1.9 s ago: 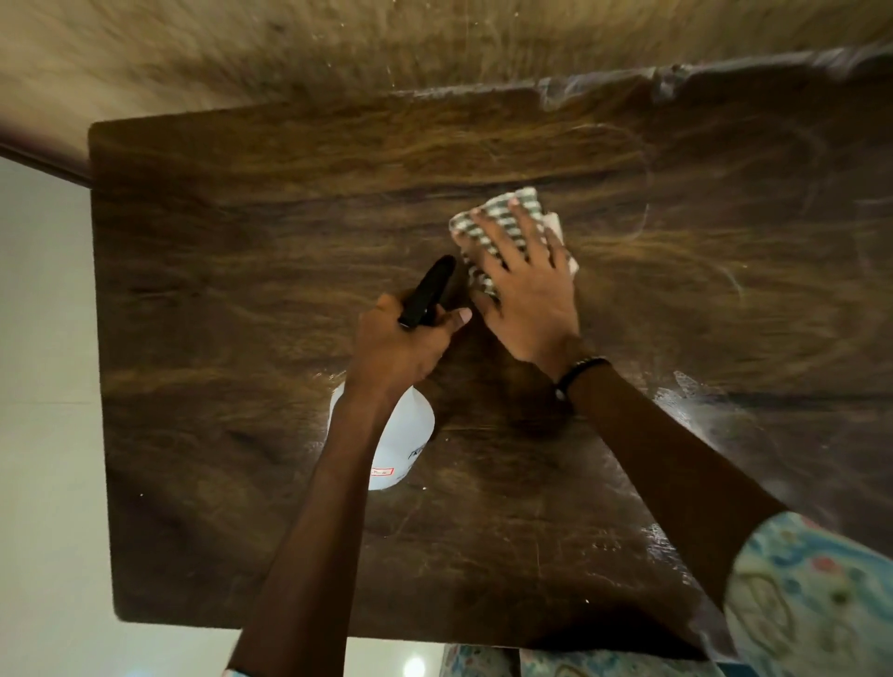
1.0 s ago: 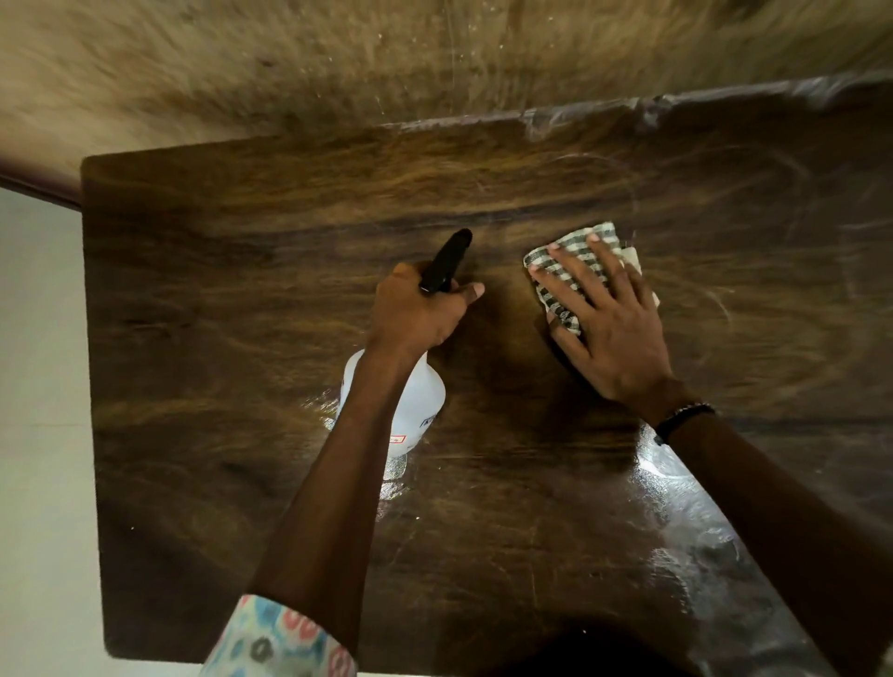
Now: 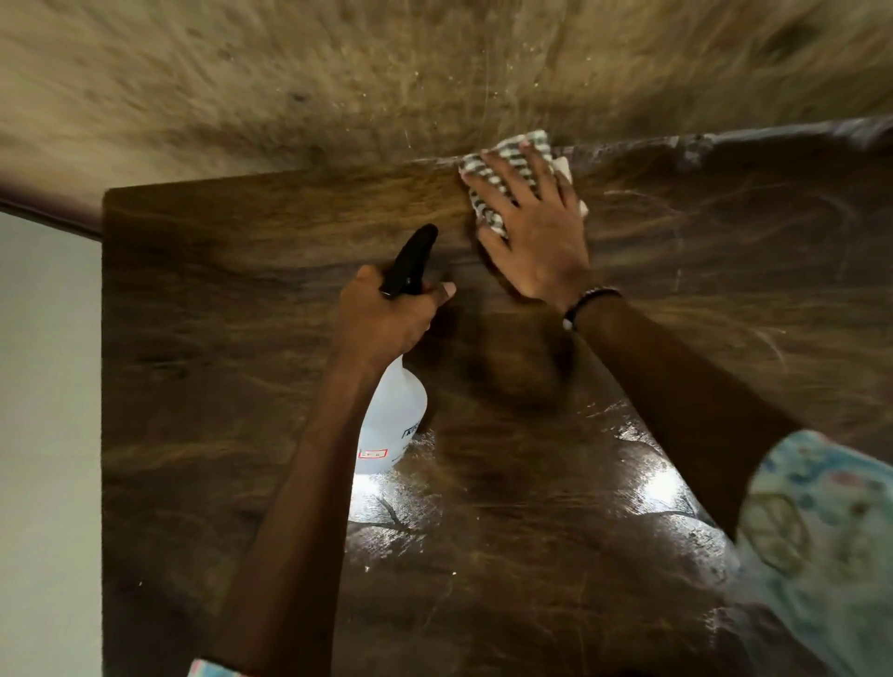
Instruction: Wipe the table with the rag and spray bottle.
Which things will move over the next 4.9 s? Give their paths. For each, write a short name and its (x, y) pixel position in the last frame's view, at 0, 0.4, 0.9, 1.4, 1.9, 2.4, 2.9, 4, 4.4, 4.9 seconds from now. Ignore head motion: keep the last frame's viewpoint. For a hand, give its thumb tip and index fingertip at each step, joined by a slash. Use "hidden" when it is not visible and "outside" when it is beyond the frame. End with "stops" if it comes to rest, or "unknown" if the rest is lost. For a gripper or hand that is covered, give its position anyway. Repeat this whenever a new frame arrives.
white spray bottle with black nozzle: (396, 398) (360, 413) (359, 454) (545, 462) (619, 414) (585, 388) (555, 386) (657, 477) (705, 573) (755, 658)
checkered rag: (519, 181) (447, 267) (448, 227) (726, 281) (813, 225) (687, 241) (559, 169) (778, 220) (842, 287) (817, 275)
left hand: (446, 277)/(418, 285) (413, 296)/(383, 296) (419, 338)/(395, 334) (633, 335)/(603, 336) (706, 281)/(662, 283) (666, 258)/(616, 261) (632, 262)/(584, 263) (737, 365)/(699, 367) (766, 445)/(737, 445) (805, 517)/(776, 520)
right hand: (480, 222)/(471, 173) (424, 326)/(406, 287) (420, 279)/(405, 227) (687, 326)/(675, 270) (766, 270)/(754, 213) (667, 300)/(639, 247) (531, 218)/(509, 170) (731, 261)/(722, 206) (805, 330)/(781, 274) (782, 320)/(755, 270)

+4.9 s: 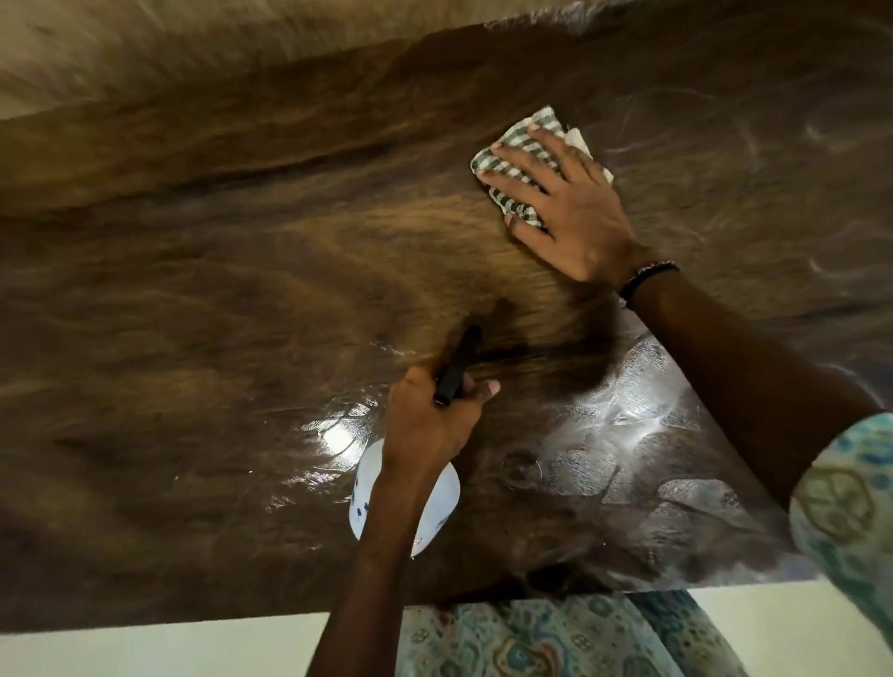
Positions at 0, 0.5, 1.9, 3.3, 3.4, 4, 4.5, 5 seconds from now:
white spray bottle with black nozzle: (440, 491) (413, 500) (439, 620) outside outside outside outside outside
checkered rag: (533, 166) (491, 338) (576, 304) (482, 459) (519, 483) (541, 470) (494, 464) (628, 471)
left hand: (497, 378)/(479, 385) (468, 384)/(452, 391) (500, 510)/(485, 508) (543, 563)/(532, 576) (548, 567)/(537, 580) (537, 579)/(525, 585) (575, 651)/(561, 644) (612, 653)/(589, 651)
right hand: (508, 213)/(489, 168) (487, 389)/(449, 357) (545, 337)/(533, 287) (485, 502)/(446, 480) (523, 532)/(485, 504) (543, 516)/(503, 482) (494, 516)/(456, 478) (610, 512)/(580, 467)

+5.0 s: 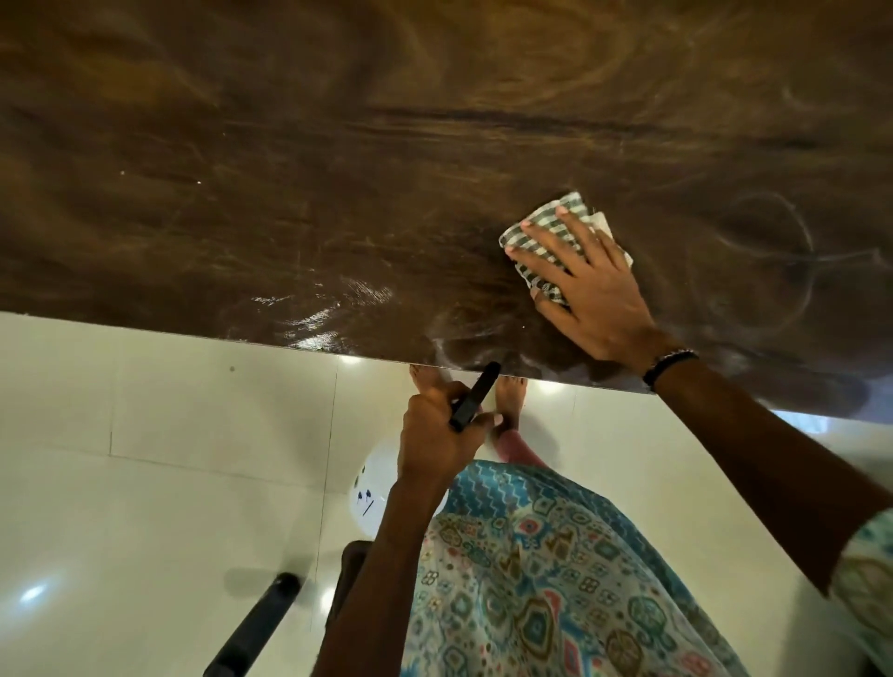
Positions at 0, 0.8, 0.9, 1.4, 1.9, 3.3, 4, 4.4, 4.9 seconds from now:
white spray bottle with black nozzle: (385, 482) (372, 476) (364, 474) (366, 478) (367, 474) (537, 489) (589, 474) (624, 450) (646, 430)
checkered rag: (561, 247) (422, 324) (467, 342) (460, 326) (476, 290) (645, 372) (730, 343) (760, 374) (797, 347)
left hand: (501, 415)/(481, 410) (415, 377)/(407, 380) (415, 377)/(406, 378) (417, 383)/(410, 382) (432, 384)/(422, 380) (596, 397)/(586, 395) (663, 390)/(644, 390) (702, 369)/(690, 370) (735, 346)/(703, 348)
right hand: (534, 288)/(518, 241) (410, 372)/(390, 347) (451, 391)/(428, 354) (442, 375)/(424, 331) (451, 333)/(438, 283) (626, 415)/(603, 373) (690, 380)/(691, 328) (732, 413)/(716, 365) (759, 381)/(749, 329)

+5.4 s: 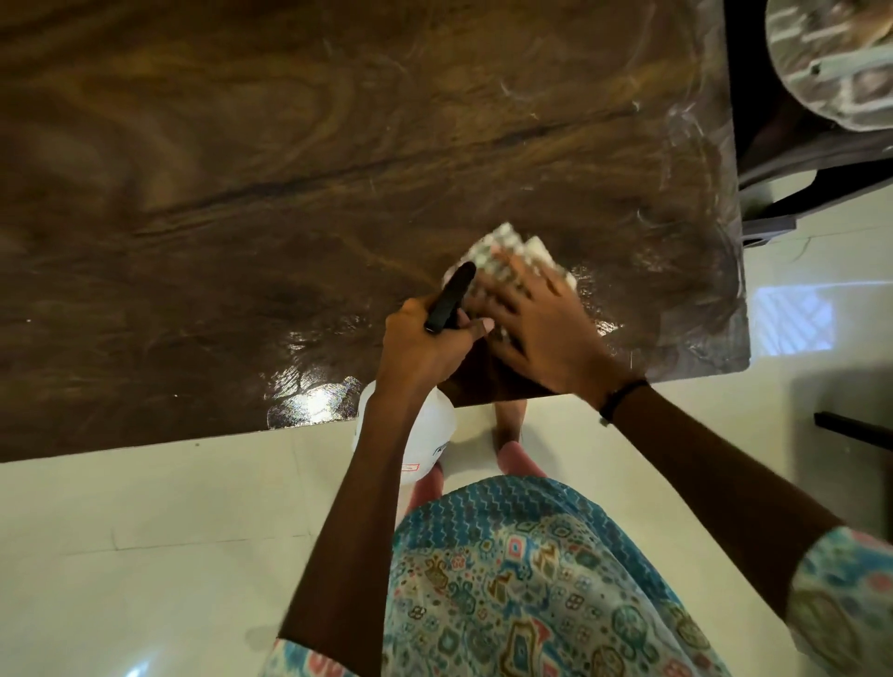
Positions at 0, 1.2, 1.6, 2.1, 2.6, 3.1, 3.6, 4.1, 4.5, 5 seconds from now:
white spray bottle with black nozzle: (430, 423) (355, 395) (343, 367) (318, 345) (289, 323) (295, 294) (318, 256) (314, 228) (295, 216) (276, 187)
checkered rag: (505, 275) (526, 237) (526, 236) (405, 193) (438, 153) (494, 176) (478, 138) (419, 59) (485, 96) (401, 104)
left hand: (492, 315)/(472, 326) (412, 285)/(388, 295) (399, 262)/(376, 273) (373, 235)/(351, 239) (345, 218)/(327, 224) (359, 186)/(341, 191) (378, 137)/(360, 149) (366, 103)/(354, 119) (346, 88)/(336, 108) (331, 66)/(311, 72)
right hand: (489, 332)/(470, 291) (499, 280)/(489, 232) (498, 280)/(489, 234) (385, 246)/(371, 207) (415, 201)/(397, 149) (472, 227)/(455, 177) (451, 185)/(440, 133) (395, 116)/(380, 65) (467, 153)/(441, 104) (391, 161)/(364, 122)

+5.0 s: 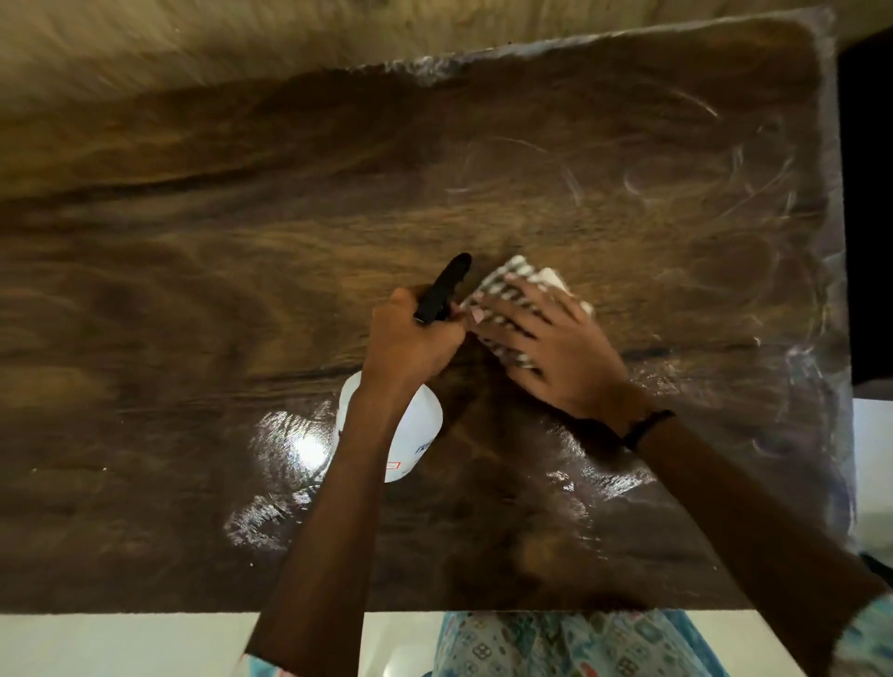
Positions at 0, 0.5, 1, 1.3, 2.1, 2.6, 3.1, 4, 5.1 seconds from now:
white spray bottle with black nozzle: (419, 419) (437, 372) (421, 355) (409, 355) (396, 294) (370, 274) (305, 300) (496, 293) (608, 249)
checkered rag: (522, 306) (620, 242) (514, 167) (534, 236) (557, 152) (512, 77) (352, 135) (628, 158) (719, 135)
left hand: (483, 303)/(464, 310) (503, 252)/(483, 264) (486, 235)/(461, 246) (468, 238)/(445, 248) (461, 168)/(420, 175) (429, 143)/(385, 149) (355, 175)/(323, 181) (579, 174)/(544, 176) (725, 129)/(657, 121)
right hand: (507, 358)/(482, 315) (587, 281)/(579, 232) (483, 219)/(469, 172) (518, 290)/(491, 247) (534, 199)/(515, 150) (480, 120)/(469, 74) (346, 188)/(329, 166) (599, 207)/(580, 154) (686, 187)/(667, 144)

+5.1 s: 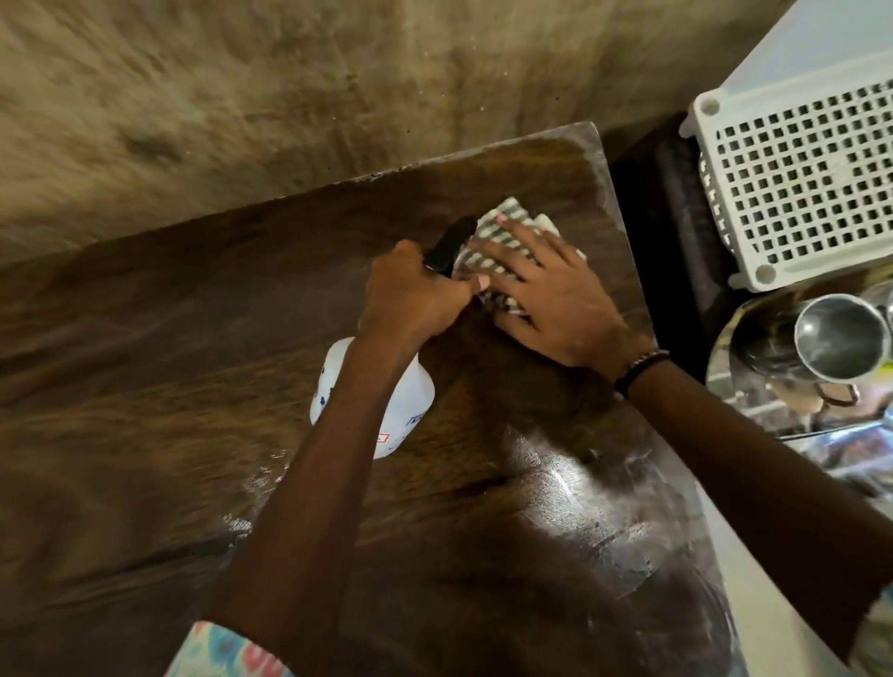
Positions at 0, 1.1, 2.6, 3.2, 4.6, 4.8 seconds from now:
white spray bottle with black nozzle: (409, 395) (350, 393) (458, 563) (411, 589) (494, 669) (485, 675)
checkered rag: (513, 253) (537, 144) (589, 277) (601, 400) (600, 367) (601, 370)
left hand: (490, 268)/(439, 256) (419, 264)/(396, 270) (621, 492)/(571, 474) (562, 492)/(537, 492) (653, 581)/(606, 564) (638, 581)/(594, 556)
right hand: (493, 306)/(472, 263) (508, 183)/(495, 131) (576, 330)/(547, 274) (579, 449)/(554, 397) (568, 413)/(546, 357) (566, 413)/(546, 360)

